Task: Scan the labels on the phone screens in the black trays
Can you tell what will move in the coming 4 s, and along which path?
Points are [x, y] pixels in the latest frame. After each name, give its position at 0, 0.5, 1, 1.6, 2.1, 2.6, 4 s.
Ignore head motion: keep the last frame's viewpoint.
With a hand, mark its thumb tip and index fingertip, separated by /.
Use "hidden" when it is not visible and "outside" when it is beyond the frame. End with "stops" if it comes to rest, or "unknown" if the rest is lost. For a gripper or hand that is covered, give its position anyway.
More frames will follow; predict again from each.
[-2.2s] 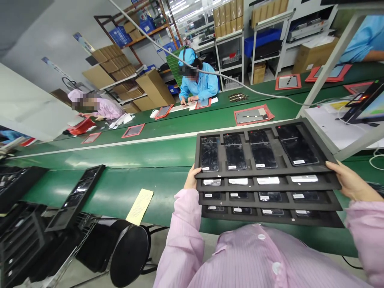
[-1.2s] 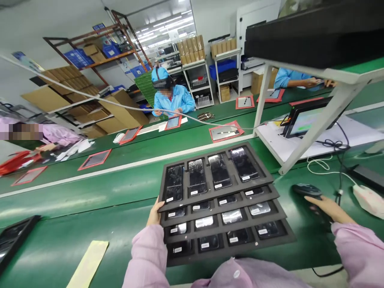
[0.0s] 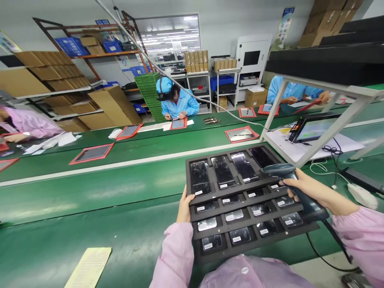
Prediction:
black handheld barcode scanner: [294, 186] [270, 196] [236, 207] [228, 213] [196, 216] [205, 236] [283, 213]
right hand: [278, 181]/[281, 174] [262, 186]/[265, 178] [239, 193]/[243, 187] [232, 196]/[237, 191] [207, 201]/[212, 193] [211, 218]/[218, 207] [275, 203]/[277, 195]

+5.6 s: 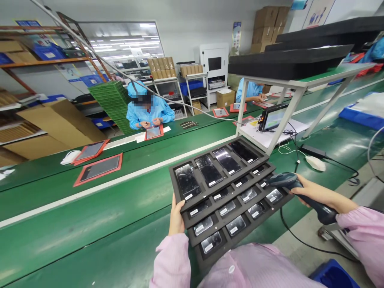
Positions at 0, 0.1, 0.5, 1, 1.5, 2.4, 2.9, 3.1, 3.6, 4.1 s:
black handheld barcode scanner: [300, 192] [298, 197] [282, 211] [257, 226] [236, 243] [241, 270] [271, 248] [273, 248] [294, 232] [310, 217]
right hand: [288, 191]/[284, 177] [283, 195]/[279, 179] [270, 207]/[267, 191] [244, 222]/[244, 205] [220, 236]/[222, 221] [225, 261]/[226, 246] [256, 238]/[255, 226] [257, 240]/[255, 223] [279, 224]/[275, 206] [294, 212]/[290, 194]

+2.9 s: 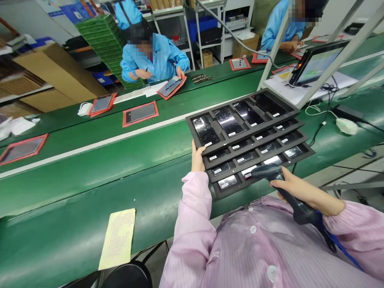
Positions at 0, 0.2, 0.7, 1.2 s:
black handheld barcode scanner: [283, 188] [286, 188] [309, 178] [328, 169]
right hand: [270, 180]/[269, 173] [272, 181]/[270, 170] [296, 171]/[293, 159] [314, 163]/[310, 150]

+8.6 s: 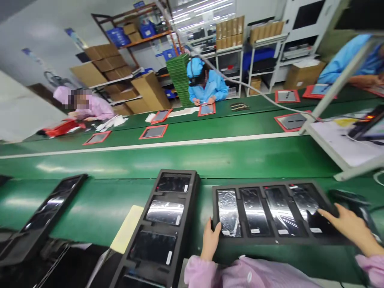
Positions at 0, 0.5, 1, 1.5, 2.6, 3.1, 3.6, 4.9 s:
black handheld barcode scanner: [351, 204] [351, 204] [355, 209] [359, 245] [322, 247] [284, 243] [255, 246] [259, 268]
black foam tray with four phone screens: [275, 212] [267, 198] [266, 195] [261, 194] [269, 196] stops
left hand: [217, 224]/[214, 217] [213, 208]/[212, 207] [216, 208]/[216, 206] [216, 207]/[217, 206] [220, 208]/[216, 204] [223, 209]/[219, 204] [228, 215]/[220, 205] [225, 217]/[221, 207]

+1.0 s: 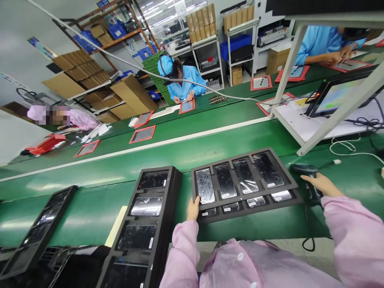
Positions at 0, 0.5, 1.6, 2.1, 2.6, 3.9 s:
black handheld barcode scanner: [309, 178] [305, 206] [275, 213] [247, 216] [223, 222] [228, 240]
left hand: [196, 198]/[197, 196] [197, 197]/[198, 196] [200, 197]/[198, 194] [202, 198]/[200, 194] [207, 202]/[202, 194] [204, 204]/[202, 196]
right hand: [299, 175]/[303, 175] [292, 199]/[293, 185] [260, 207]/[263, 195] [235, 211]/[239, 198] [209, 217]/[215, 206] [216, 233]/[224, 218]

